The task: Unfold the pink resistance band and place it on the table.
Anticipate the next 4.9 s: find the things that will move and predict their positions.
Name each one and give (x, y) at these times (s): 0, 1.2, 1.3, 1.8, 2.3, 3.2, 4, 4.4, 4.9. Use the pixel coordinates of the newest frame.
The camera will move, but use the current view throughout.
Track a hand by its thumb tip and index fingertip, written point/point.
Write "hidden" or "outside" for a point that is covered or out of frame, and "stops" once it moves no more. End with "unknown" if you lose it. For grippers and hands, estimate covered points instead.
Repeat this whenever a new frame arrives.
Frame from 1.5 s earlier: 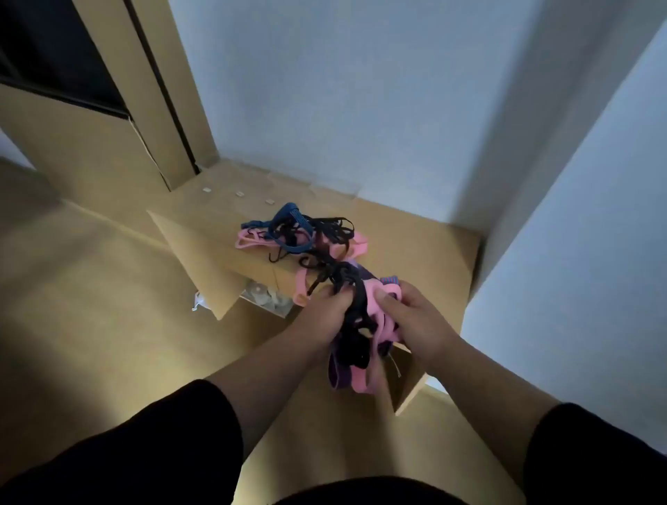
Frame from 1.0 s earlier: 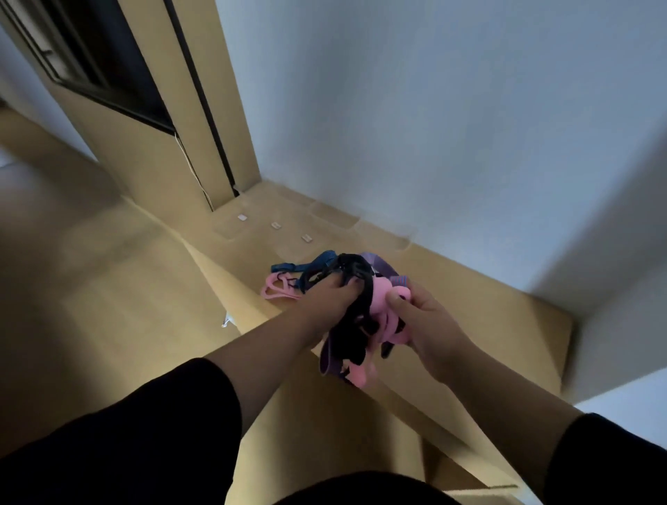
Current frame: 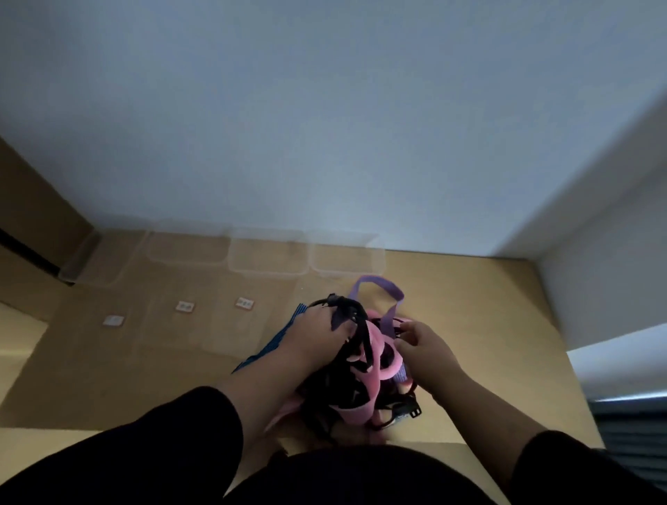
tangled bundle of bands and straps: (356, 359) (350, 370) (355, 370) (352, 375) stops
pink resistance band: (375, 349) (388, 299) (391, 292) (469, 311) (549, 355) (531, 320) (513, 341) (531, 338) (537, 335)
left hand: (350, 323)/(343, 330) (372, 371)/(365, 332) (399, 375)/(398, 323) (442, 205)/(463, 235) (648, 245)/(642, 265) (583, 228)/(579, 228) (508, 265)/(510, 252) (507, 278)/(499, 276) (418, 295)/(413, 295)
right hand: (394, 342)/(388, 337) (420, 274)/(414, 287) (426, 265)/(421, 281) (497, 260)/(484, 278) (581, 372)/(561, 375) (575, 424)/(570, 410) (581, 432)/(581, 412) (584, 421)/(585, 418) (507, 384)/(507, 384)

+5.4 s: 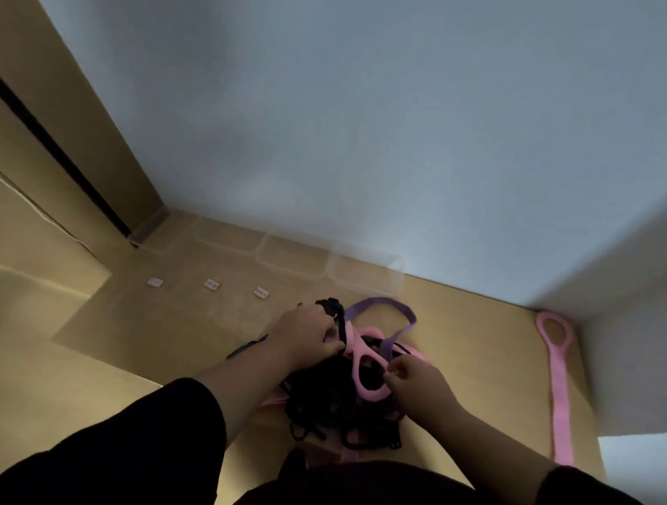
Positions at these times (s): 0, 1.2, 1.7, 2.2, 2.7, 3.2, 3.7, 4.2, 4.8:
tangled bundle of bands and straps: (336, 383) (341, 380) (353, 383) stops
pink resistance band: (354, 344) (371, 312) (399, 294) (448, 334) (530, 365) (580, 407) (552, 406) (555, 407) (565, 406)
left hand: (344, 342)/(329, 336) (336, 313)/(321, 320) (399, 263)/(397, 305) (441, 291)/(450, 285) (527, 284)/(535, 287) (580, 340)/(593, 337) (553, 337)/(542, 333) (555, 339)/(543, 342) (533, 343)/(540, 343)
right hand: (388, 373)/(385, 378) (378, 309)/(370, 320) (403, 282)/(391, 295) (465, 364)/(448, 360) (564, 455)/(548, 452) outside (590, 502)/outside outside (597, 479)/(603, 486)

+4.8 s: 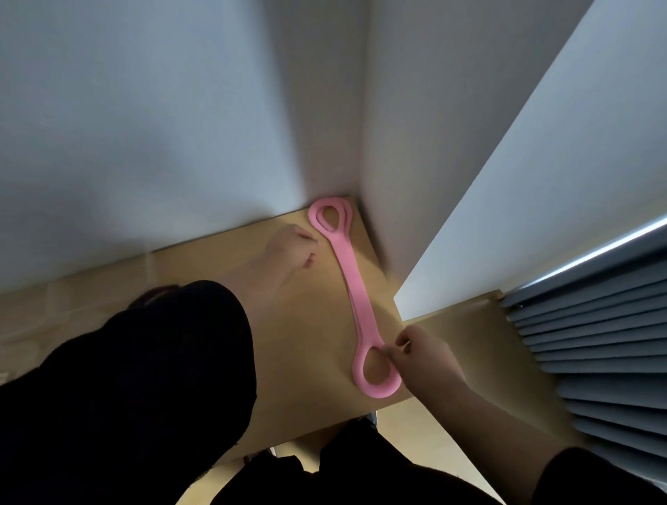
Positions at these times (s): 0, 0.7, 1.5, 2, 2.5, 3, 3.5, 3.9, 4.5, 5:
pink resistance band: hidden (197, 356) (148, 334) (70, 314) outside (47, 287) (181, 316) (320, 285) (358, 284) (353, 286)
left hand: (313, 246)/(315, 243) (113, 305)/(127, 318) (151, 351)/(166, 346) (123, 344)/(110, 353) (81, 333)/(84, 356) (43, 248)/(62, 245) (139, 200)/(133, 179) (275, 155)/(283, 154) (294, 171)/(334, 165) (324, 205)/(307, 203)
right hand: (387, 341)/(396, 342) (216, 334)/(225, 336) (161, 323)/(159, 333) (89, 298)/(81, 310) outside (18, 309)/(20, 320) (207, 406)/(220, 409) (372, 386)/(361, 387) (395, 386)/(407, 385) (390, 381)/(402, 380)

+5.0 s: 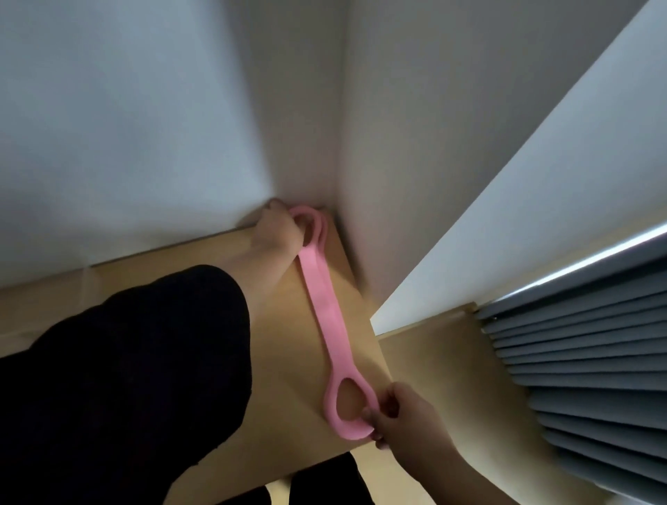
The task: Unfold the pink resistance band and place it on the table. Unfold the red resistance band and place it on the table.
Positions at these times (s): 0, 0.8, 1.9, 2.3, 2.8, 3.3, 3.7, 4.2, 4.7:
tangled bundle of bands and straps: (148, 412) (148, 412) (124, 440) (126, 447) (110, 442) (104, 448) (112, 427) (93, 421) (130, 402)
pink resistance band: hidden hidden (60, 386) (68, 386) (58, 385) (7, 415) outside outside outside
left hand: (297, 216)/(279, 213) (170, 278)/(183, 295) (55, 424)/(51, 386) (46, 400)/(45, 391) (13, 402)/(20, 391) (14, 421)/(16, 413) (11, 416)/(18, 405) outside outside
right hand: (366, 417)/(379, 415) (311, 348)/(325, 355) (103, 378)/(121, 393) (97, 374)/(117, 378) (90, 366)/(102, 362) (56, 370)/(63, 393) (13, 323)/(6, 340) outside unknown

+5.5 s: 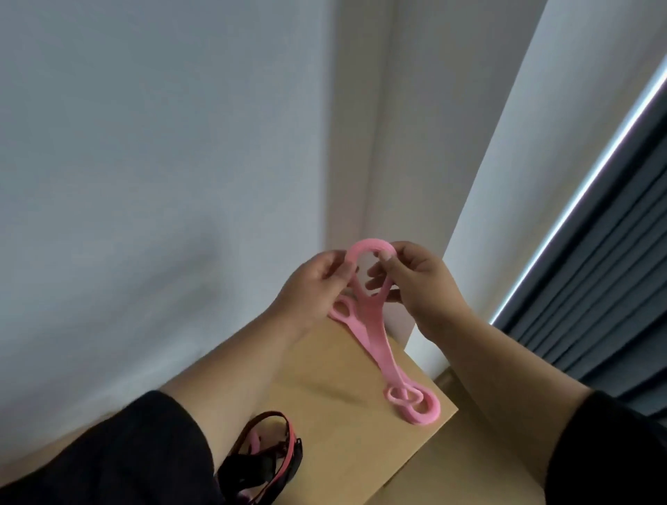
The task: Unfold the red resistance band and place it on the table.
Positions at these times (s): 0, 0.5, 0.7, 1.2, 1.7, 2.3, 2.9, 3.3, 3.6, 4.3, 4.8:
tangled bundle of bands and straps: (255, 469) (255, 469) (255, 469) (255, 469) (255, 469) (255, 469) (255, 469) (255, 469) outside outside (220, 470)
pink resistance band: (377, 342) (412, 307) (401, 305) (390, 326) (381, 340) (378, 349) (372, 346) stops
pink resistance band: hidden hidden hidden hidden hidden hidden hidden (240, 447) (240, 447) (210, 453) (203, 372)
left hand: (355, 262)/(362, 261) (426, 219)/(433, 228) (396, 200)/(399, 210) (351, 254)/(353, 253) (343, 281)/(337, 282) (340, 299)/(335, 296) (266, 372)/(263, 374) (199, 483)/outside (203, 504)/(184, 504) (212, 477)/(209, 465) (200, 454)/(194, 454)
right hand: (384, 249)/(373, 259) (398, 337)/(388, 331) (397, 364)/(389, 362) (430, 396)/(424, 390) (425, 390)/(425, 382) (432, 390)/(428, 384) (358, 384)/(352, 381) (287, 430)/(302, 439) (251, 407)/(260, 416) (229, 375)/(231, 385) (253, 252)/(242, 263)

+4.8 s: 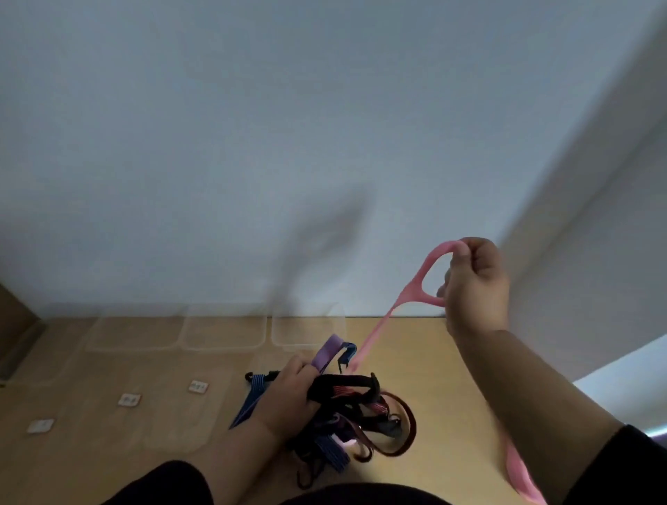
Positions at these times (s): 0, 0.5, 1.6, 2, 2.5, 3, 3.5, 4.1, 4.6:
tangled bundle of bands and straps: (323, 411) (326, 398) (330, 414) (322, 419) (324, 422) (328, 412) stops
pink resistance band: (377, 331) (409, 286) (382, 317) (361, 378) (378, 329) (408, 277) (429, 277) (444, 283) (493, 314)
left hand: (323, 391)/(318, 388) (301, 385)/(299, 380) (347, 359)/(353, 364) (331, 350)/(342, 362) (312, 358)/(306, 361) (370, 352)/(372, 364) (363, 341)/(357, 346) (357, 291)/(360, 306) (398, 267)/(390, 273)
right hand: (462, 244)/(448, 250) (531, 152)/(511, 156) (458, 247)/(441, 236) (372, 350)/(361, 349) (408, 269)/(392, 267) (525, 119)/(512, 100) (584, 190)/(573, 170) (594, 209)/(583, 190) (621, 362)/(614, 348)

